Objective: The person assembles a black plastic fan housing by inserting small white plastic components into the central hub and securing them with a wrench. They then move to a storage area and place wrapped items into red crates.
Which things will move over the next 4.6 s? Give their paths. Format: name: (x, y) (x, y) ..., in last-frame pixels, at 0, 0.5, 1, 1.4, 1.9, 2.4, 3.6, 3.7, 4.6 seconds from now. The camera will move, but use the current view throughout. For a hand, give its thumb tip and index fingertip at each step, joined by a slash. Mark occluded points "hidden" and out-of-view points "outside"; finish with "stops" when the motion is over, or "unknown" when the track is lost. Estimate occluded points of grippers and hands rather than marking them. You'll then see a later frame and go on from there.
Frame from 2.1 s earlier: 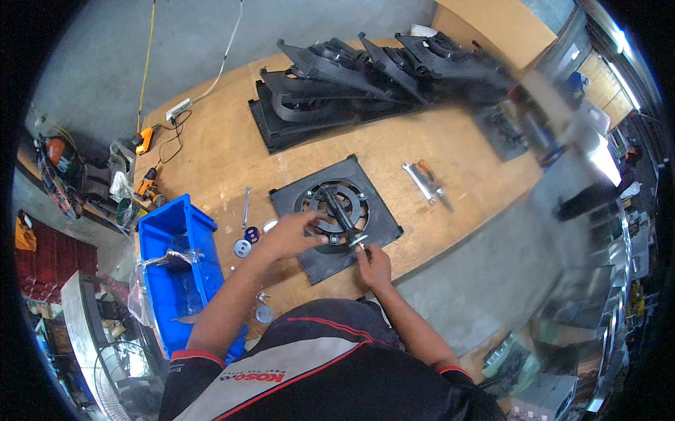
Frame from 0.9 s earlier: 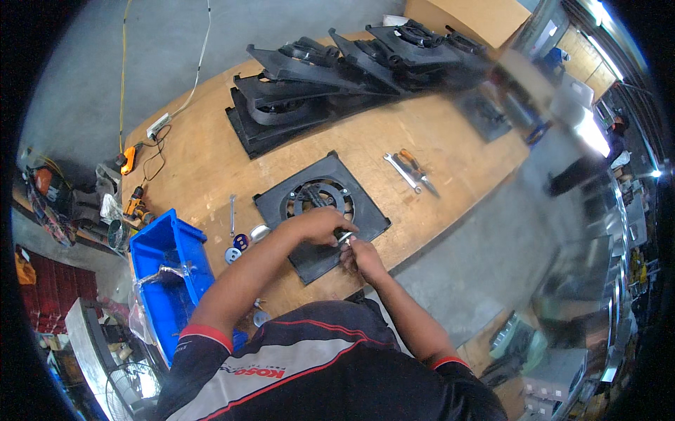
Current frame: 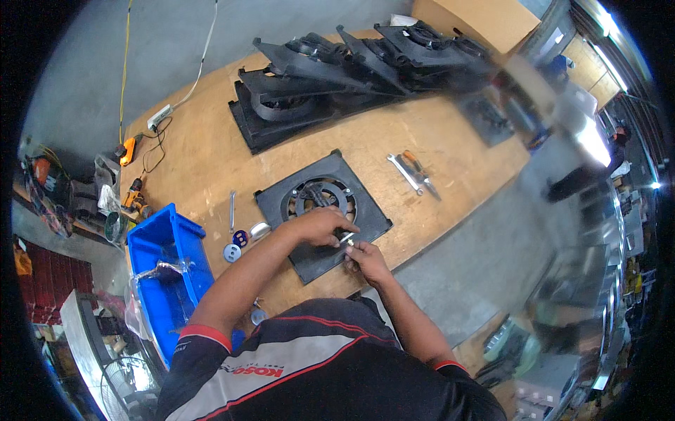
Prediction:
right hand: (347, 247)/(345, 252) (354, 246)/(355, 247) (356, 240)/(357, 246) (352, 250)/(353, 256) (361, 246)/(359, 250) (361, 258)/(362, 259) (348, 246)/(354, 245) (348, 245)/(355, 245) (351, 241)/(349, 247)

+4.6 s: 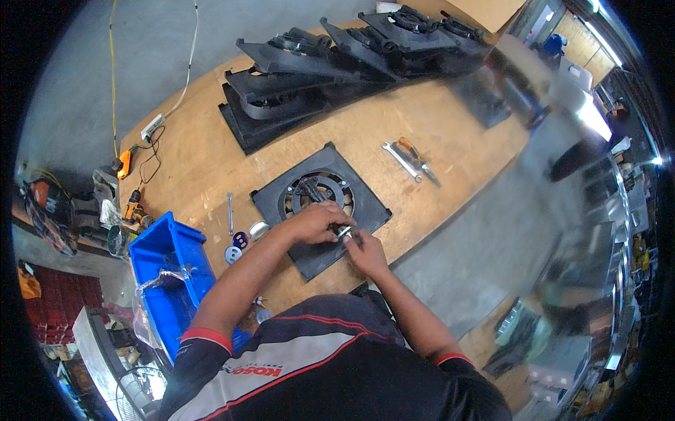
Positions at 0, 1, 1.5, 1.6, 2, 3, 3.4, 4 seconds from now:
white thread seal tape roll: (258, 229) (258, 229) (258, 229) (258, 229) (258, 229) (267, 222) (345, 231) (403, 244)
left hand: (332, 240)/(353, 224) (333, 240)/(352, 223) (338, 242)/(358, 223) (337, 242)/(357, 223) (341, 241)/(356, 213) (269, 231)/(262, 222) (336, 258)/(334, 224) (390, 258)/(400, 238)
right hand: (351, 234)/(349, 240) (346, 237)/(350, 241) (351, 237)/(351, 242) (350, 235)/(353, 242) (343, 250)/(348, 250) (311, 274)/(303, 249) (338, 253)/(353, 208) (392, 265)/(405, 222)

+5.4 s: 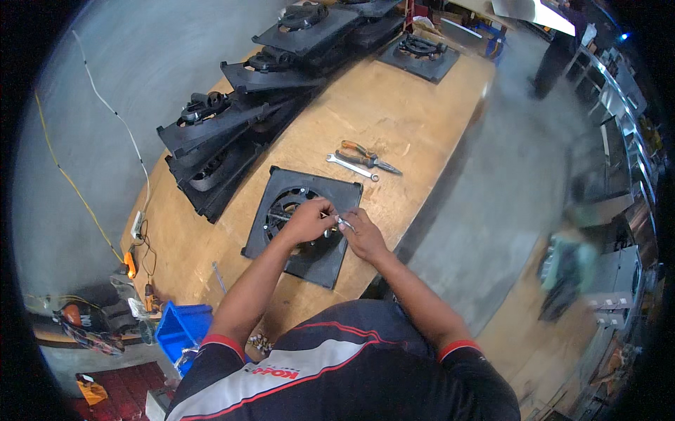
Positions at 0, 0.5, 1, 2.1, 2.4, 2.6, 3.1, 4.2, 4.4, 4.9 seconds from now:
white thread seal tape roll: (344, 223) (340, 229) hidden (333, 236) (332, 239) (338, 232) (337, 229) (344, 191) (347, 186) (343, 203)
left hand: (336, 218)/(332, 215) (329, 227)/(330, 216) (327, 228)/(328, 218) (322, 241)/(331, 227) (318, 239)/(329, 227) (323, 237)/(332, 221) (334, 233)/(335, 218) (334, 227)/(330, 199) (334, 228)/(332, 199) (335, 230)/(336, 220)
right hand: (342, 226)/(344, 214) (337, 229)/(340, 219) (334, 233)/(339, 228) (331, 240)/(331, 230) (330, 243)/(332, 230) (335, 235)/(337, 220) (342, 226)/(332, 215) (340, 189)/(341, 189) (345, 190)/(344, 188) (346, 204)/(354, 191)

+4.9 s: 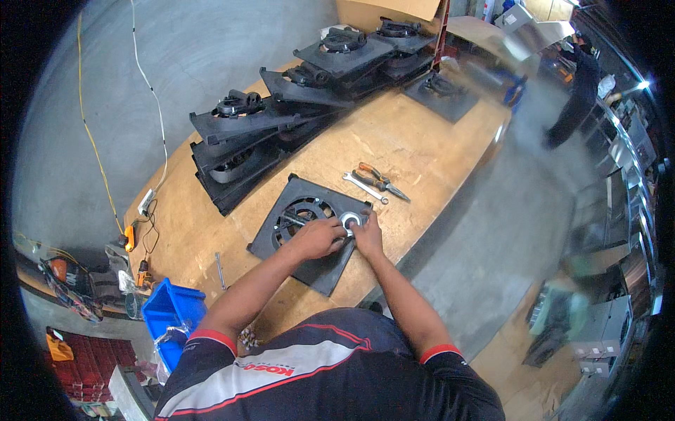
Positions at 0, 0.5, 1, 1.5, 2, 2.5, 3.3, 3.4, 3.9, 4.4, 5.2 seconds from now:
white thread seal tape roll: (351, 221) (349, 244) (340, 261) (329, 269) (328, 256) (343, 225) (346, 212) (347, 213) (350, 229) (341, 246) (333, 254)
left hand: (340, 243)/(343, 235) (339, 244)/(341, 234) (339, 241)/(341, 234) (340, 241)/(340, 234) (326, 232)/(335, 223) (336, 249)/(342, 209) (343, 235)/(346, 208) (344, 234)/(345, 205) (336, 249)/(341, 234) (333, 246)/(341, 234) (322, 267)/(331, 241)
right hand: (354, 223)/(363, 212) (345, 258)/(348, 249) (331, 265)/(339, 262) (321, 278)/(329, 276) (320, 270)/(327, 264) (337, 232)/(335, 234) (341, 219)/(343, 223) (343, 216)/(343, 223) (346, 242)/(347, 242) (333, 256)/(339, 256) (328, 260)/(327, 261)

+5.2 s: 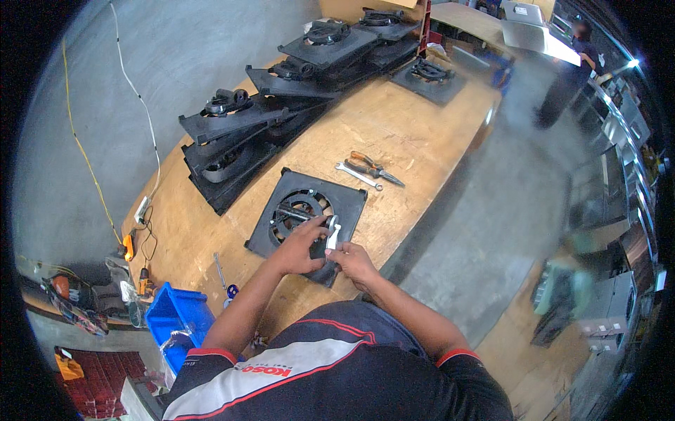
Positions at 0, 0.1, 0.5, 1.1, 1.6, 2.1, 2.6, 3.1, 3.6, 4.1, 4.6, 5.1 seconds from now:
white thread seal tape roll: (331, 244) (332, 242) (335, 226) (344, 211) (348, 211) (348, 230) (342, 234) (337, 232) (337, 238) (329, 233) (327, 234) (334, 219)
left hand: (320, 258)/(327, 231) (322, 261)/(328, 230) (328, 244)/(335, 214) (337, 216)/(344, 211) (341, 237)/(338, 202) (338, 234)/(340, 217) (336, 232)/(338, 225) (334, 229)/(338, 224) (327, 214)/(334, 211) (333, 239)/(333, 212) (335, 231)/(333, 211) (337, 231)/(331, 210)
right hand: (327, 251)/(326, 252) (327, 250)/(327, 251) (333, 244)/(330, 234) (348, 224)/(346, 213) (346, 229)/(350, 222) (338, 239)/(345, 236) (335, 243)/(342, 242) (333, 238)/(339, 242) (334, 231)/(332, 241) (331, 216)/(328, 238) (328, 222)/(325, 241) (329, 228)/(328, 231)

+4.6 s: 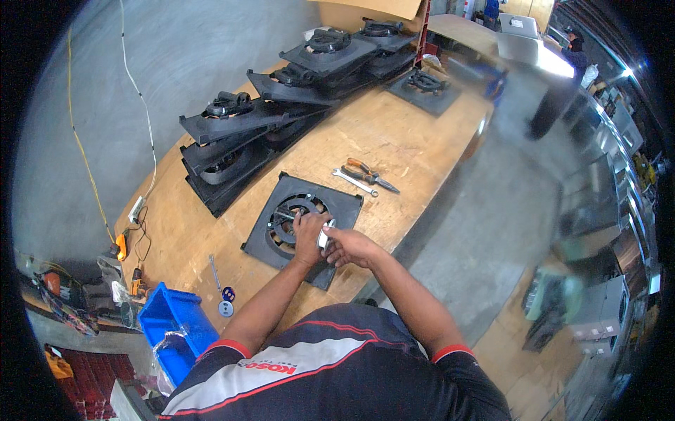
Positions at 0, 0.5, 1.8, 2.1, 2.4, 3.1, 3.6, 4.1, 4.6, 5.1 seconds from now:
white thread seal tape roll: (324, 238) (330, 223) (334, 213) (367, 201) (389, 222) (425, 270) (415, 272) (354, 287) (282, 296) (269, 299)
left hand: (331, 236)/(329, 216) (333, 235)/(326, 215) (336, 236)/(326, 219) (335, 236)/(328, 220) (334, 236)/(331, 224) (328, 231)/(329, 224) (327, 232)/(328, 230) (290, 267)/(289, 239) (270, 338)/(270, 328) (262, 331)/(259, 323)
right hand: (325, 226)/(322, 245) (325, 232)/(325, 235) (340, 225)/(339, 218) (368, 208)/(367, 203) (385, 232)/(384, 228) (420, 277)/(419, 273) (410, 280)/(410, 277) (352, 301)/(350, 295) (286, 309)/(283, 304) (283, 303)/(273, 293)

